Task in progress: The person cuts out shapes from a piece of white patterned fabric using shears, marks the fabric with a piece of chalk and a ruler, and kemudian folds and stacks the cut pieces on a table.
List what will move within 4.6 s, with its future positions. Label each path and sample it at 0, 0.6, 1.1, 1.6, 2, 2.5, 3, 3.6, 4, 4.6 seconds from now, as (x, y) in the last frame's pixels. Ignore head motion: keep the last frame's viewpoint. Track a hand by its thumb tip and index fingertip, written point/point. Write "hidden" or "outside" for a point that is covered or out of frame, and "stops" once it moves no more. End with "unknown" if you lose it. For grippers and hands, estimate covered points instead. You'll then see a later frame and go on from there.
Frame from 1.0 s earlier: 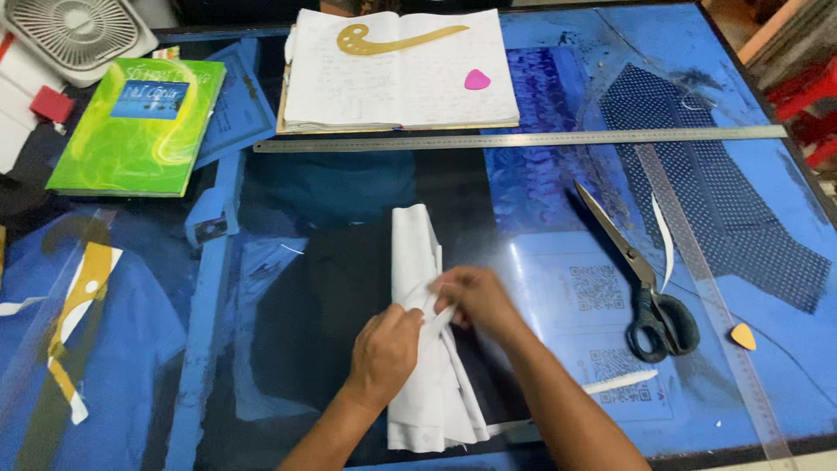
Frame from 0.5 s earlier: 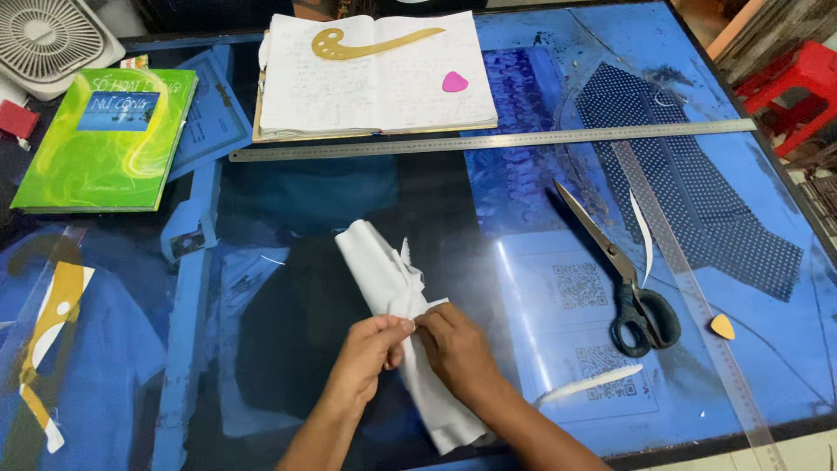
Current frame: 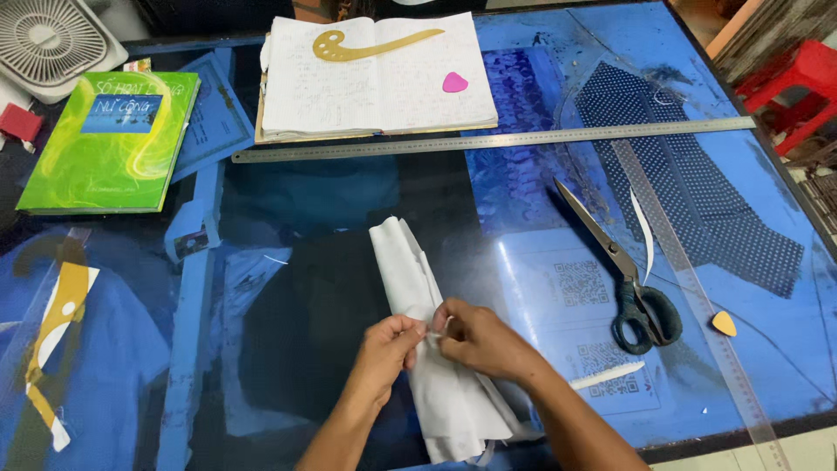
folded white fabric bundle: (432, 340) (428, 341) (408, 316) (388, 312) (411, 348) (414, 346) (402, 329) (404, 338) (405, 342) (334, 264)
long white fabric strip: (430, 332) (434, 317) (438, 288) (433, 422) (486, 449) (489, 447) (551, 404) (432, 457) (443, 469) (499, 348)
left hand: (423, 327)/(425, 335) (410, 335)/(394, 342) (353, 312)/(350, 316) (389, 317)/(396, 327) (394, 329)/(393, 322) (405, 322)/(400, 321) (400, 342)/(395, 351) (378, 305)/(389, 289) (365, 298)/(391, 286) (339, 311)/(317, 273)
right hand: (442, 345)/(442, 335) (451, 296)/(458, 310) (468, 278)/(467, 287) (403, 303)/(404, 303) (409, 286)/(409, 308) (411, 287)/(410, 303) (426, 357)/(416, 334) (404, 364)/(412, 369) (398, 382)/(399, 369) (600, 371)/(598, 361)

